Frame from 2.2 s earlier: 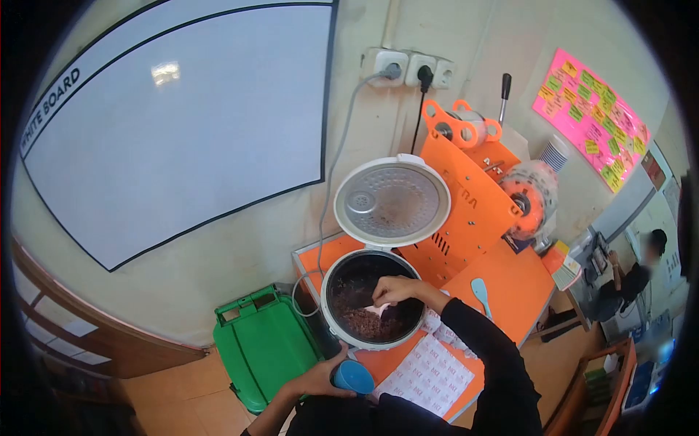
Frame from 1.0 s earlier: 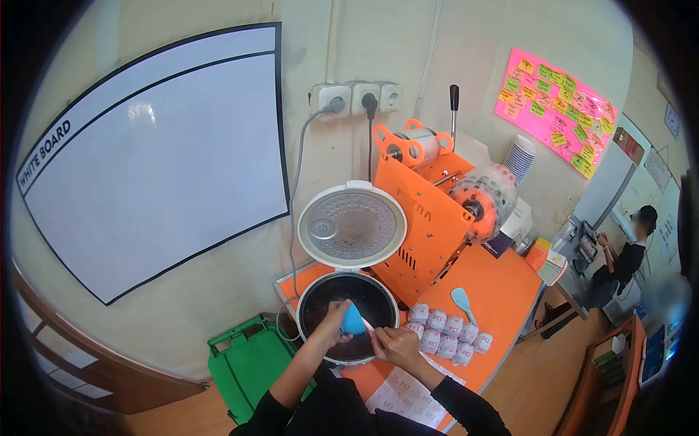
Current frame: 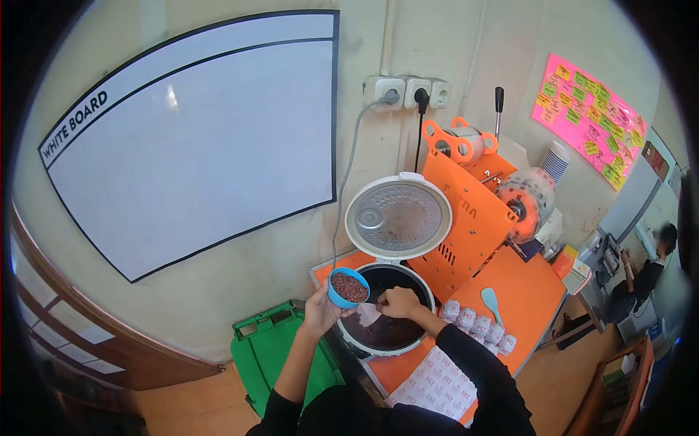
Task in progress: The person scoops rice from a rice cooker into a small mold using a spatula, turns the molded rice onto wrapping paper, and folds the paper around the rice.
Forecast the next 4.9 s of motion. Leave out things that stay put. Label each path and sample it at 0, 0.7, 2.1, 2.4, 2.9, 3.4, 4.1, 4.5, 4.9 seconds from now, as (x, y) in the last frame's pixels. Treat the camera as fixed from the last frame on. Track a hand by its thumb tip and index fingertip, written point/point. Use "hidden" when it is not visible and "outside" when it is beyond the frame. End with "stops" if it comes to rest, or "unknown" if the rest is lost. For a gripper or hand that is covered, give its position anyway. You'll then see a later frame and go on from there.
small blue rice mold: (347, 288) (328, 306) (383, 316) (375, 307) (374, 310) (374, 297) (323, 299) (304, 305) (306, 304)
pink rice spatula: (371, 314) (372, 322) (403, 327) (416, 310) (392, 308) (396, 299) (393, 290) (385, 301) (377, 312)
molded red rice portion: (348, 287) (330, 305) hidden (378, 303) hidden hidden (324, 296) (304, 302) (305, 301)
left hand: (323, 277)/(348, 276) (303, 300)/(327, 294) (383, 294)/(389, 297) (359, 291)/(374, 289) (382, 330)/(372, 295) (386, 315)/(367, 281) (322, 313)/(318, 291) (300, 318)/(301, 297) (301, 317)/(307, 296)
right hand: (380, 308)/(383, 307) (379, 315)/(384, 313) (407, 339)/(413, 341) (431, 327)/(436, 325) (407, 318)/(402, 315) (409, 312)/(404, 312) (396, 303)/(397, 296) (373, 301)/(376, 302) (374, 303)/(375, 300)

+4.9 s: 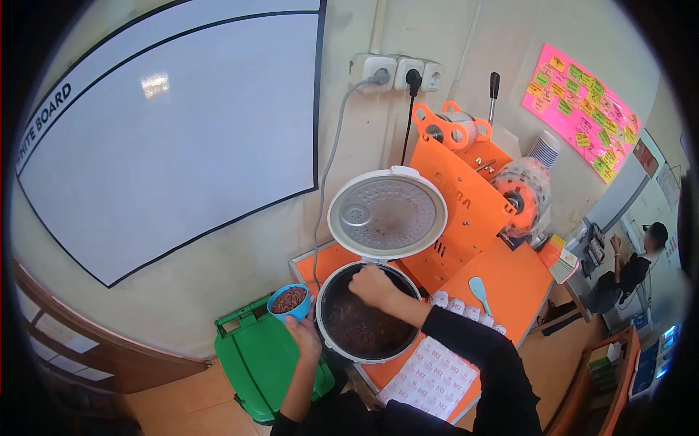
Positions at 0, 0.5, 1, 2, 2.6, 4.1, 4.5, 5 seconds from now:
small blue rice mold: (289, 303) (290, 303) (289, 303) (381, 318) (371, 312) (361, 306) (330, 307) (439, 376)
pink rice spatula: (363, 308) (355, 322) (354, 321) (383, 319) (372, 305) (360, 300) (374, 309) (374, 318)
molded red rice portion: (288, 300) (289, 300) (289, 299) hidden hidden hidden (333, 307) (436, 376)
left hand: (285, 318)/(290, 294) (284, 318)/(291, 298) (282, 312)/(282, 297) (383, 303)/(379, 297) (363, 282)/(388, 304) (376, 321)/(348, 291) (352, 319)/(303, 293) (441, 403)/(437, 357)
right hand: (362, 298)/(362, 295) (370, 322)/(372, 313) (372, 321)/(369, 315) (407, 351)/(410, 334) (410, 325)/(401, 313) (395, 319)/(385, 311) (397, 314)/(402, 308) (458, 363)/(425, 360)

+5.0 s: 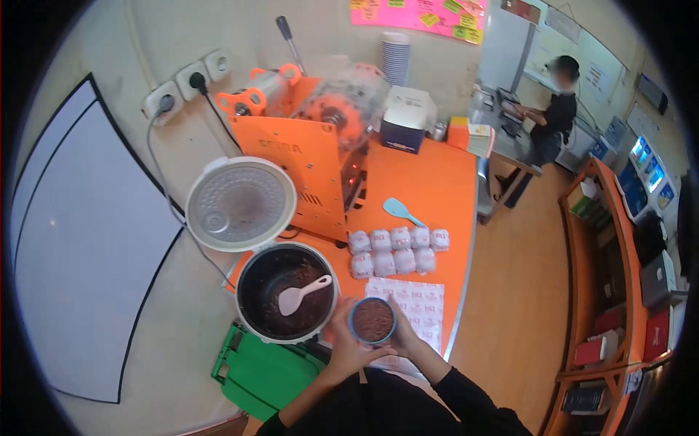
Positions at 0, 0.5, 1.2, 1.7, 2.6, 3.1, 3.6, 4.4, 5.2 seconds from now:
small blue rice mold: (372, 320) (398, 325) (449, 269) (448, 263) stops
molded red rice portion: (372, 320) (388, 322) (407, 324) (407, 324) (407, 324) (407, 324) (407, 324) (407, 324) hidden
left hand: (390, 346)/(349, 306) (379, 371)/(386, 357) (378, 367)/(384, 358) (373, 364)/(378, 357) (371, 318)/(372, 320) (364, 313)/(367, 320) (358, 316)/(357, 324) (372, 303)/(377, 295) (396, 332)/(406, 325)
right hand: (391, 296)/(360, 309) (386, 330)/(398, 313) (441, 272)/(459, 257) (405, 355)/(412, 346) (429, 330)/(431, 329) (439, 324)/(441, 321) (400, 350)/(398, 330) stops

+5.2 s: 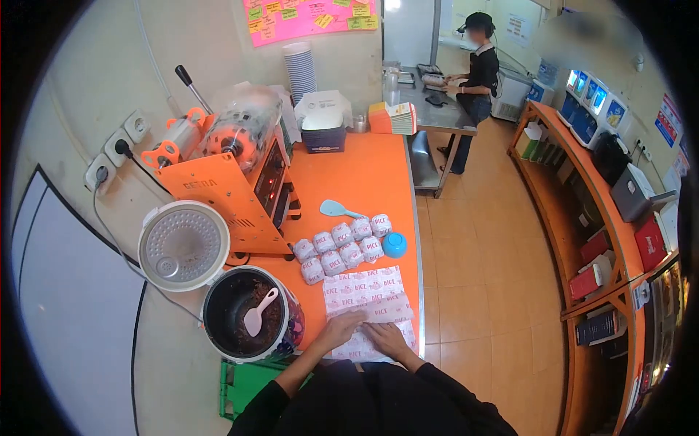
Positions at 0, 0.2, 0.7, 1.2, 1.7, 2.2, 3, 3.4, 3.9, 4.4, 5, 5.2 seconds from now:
small blue rice mold: (394, 244) (394, 244) (394, 244) (394, 244) (394, 244) (394, 244) (394, 244) (394, 244) (420, 230) (445, 245) (364, 306) (336, 336)
printed wrapping paper sheet: (369, 313) (367, 314) (366, 316) (365, 314) (364, 317) (368, 316) (357, 300) (351, 288) (404, 257) (390, 242) stops
left hand: (359, 324)/(366, 315) (357, 331)/(365, 319) (353, 335)/(354, 324) (346, 321)/(347, 313) (352, 323)/(350, 318) (369, 326)/(352, 314) (356, 301)/(355, 293) (344, 273)/(348, 272) (413, 263)/(400, 251) (402, 262)/(409, 246) (380, 316)/(359, 291) (352, 343)/(329, 321)
right hand: (373, 340)/(363, 325) (374, 336)/(367, 325) (386, 328)/(381, 318) (384, 316)/(380, 299) (378, 314)/(376, 309) (379, 330)/(380, 308) (369, 301)/(359, 285) (377, 292)/(375, 279) (413, 242)/(421, 221) (437, 252)/(451, 236) (370, 282)/(378, 267) (284, 295)/(279, 285)

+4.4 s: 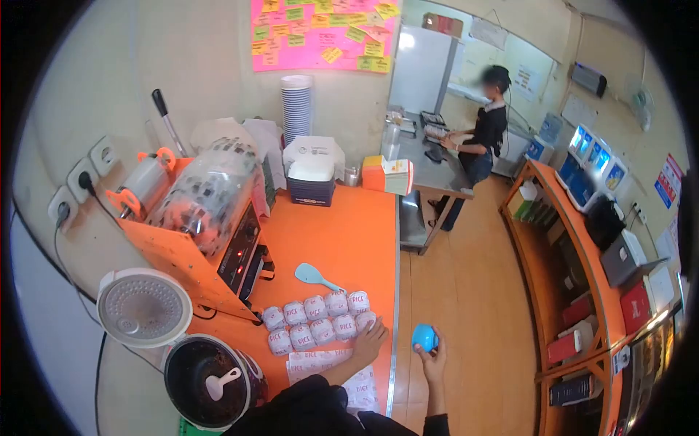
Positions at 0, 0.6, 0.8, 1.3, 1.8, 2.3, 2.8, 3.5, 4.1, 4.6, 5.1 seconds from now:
small blue rice mold: (425, 338) (331, 393) (299, 418) outside outside outside outside outside (201, 378) (168, 389) (152, 407)
pink rice spatula: (220, 384) (220, 384) (220, 384) (195, 355) (212, 374) (206, 364) (222, 387) (216, 383) (208, 375) (207, 357) (203, 355)
left hand: (376, 342)/(386, 327) (346, 406)/(327, 377) (315, 428)/(293, 402) outside/(223, 434) outside/(215, 430) outside/(214, 431) outside/(216, 429) outside/(190, 435) (181, 369)/(186, 372) (151, 387)/(156, 373) (144, 418)/(146, 398)
right hand: (415, 346)/(433, 329) (339, 378)/(349, 362) (247, 386)/(242, 376) (197, 366)/(196, 362) (205, 378)/(217, 370) (207, 365)/(205, 359) (213, 386)/(217, 380) (207, 381)/(215, 380) (209, 381)/(212, 379) (208, 360)/(206, 355) (205, 357)/(203, 351)

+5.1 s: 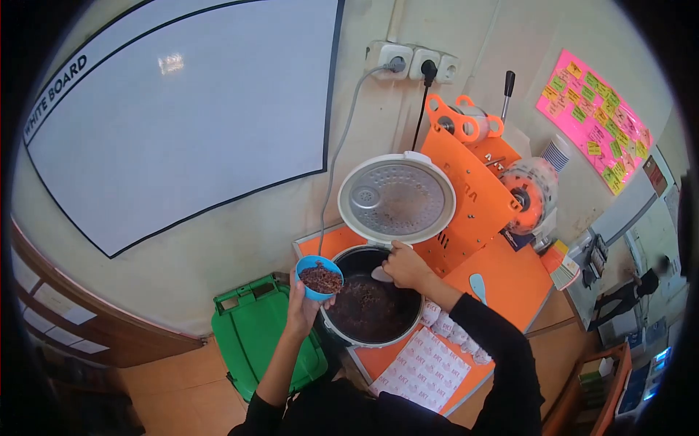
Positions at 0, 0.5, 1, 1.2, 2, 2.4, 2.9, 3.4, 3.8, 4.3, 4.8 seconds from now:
small blue rice mold: (319, 278) (296, 267) (298, 270) (298, 268) (371, 306) (391, 315) (379, 302) (384, 309) (379, 306) (368, 296) (315, 277)
pink rice spatula: (382, 274) (380, 324) (359, 321) (356, 316) (414, 301) (410, 326) (426, 299) (405, 298) (387, 311) (381, 303) (406, 294)
left hand: (299, 281)/(310, 264) (274, 279)/(288, 261) (274, 278)/(296, 264) (276, 277)/(297, 264) (370, 295)/(364, 282) (396, 289)/(388, 299) (369, 294)/(372, 284) (388, 336)/(374, 288) (393, 321)/(377, 287) (377, 307)/(368, 295) (330, 292)/(298, 264)
right hand: (391, 279)/(393, 273) (393, 319)/(397, 312) (366, 321)/(374, 323) (363, 314)/(369, 315) (427, 308)/(431, 315) (413, 333)/(420, 340) (442, 314)/(449, 310) (419, 312)/(412, 307) (399, 331)/(393, 319) (394, 324)/(388, 316) (422, 303)/(422, 293)

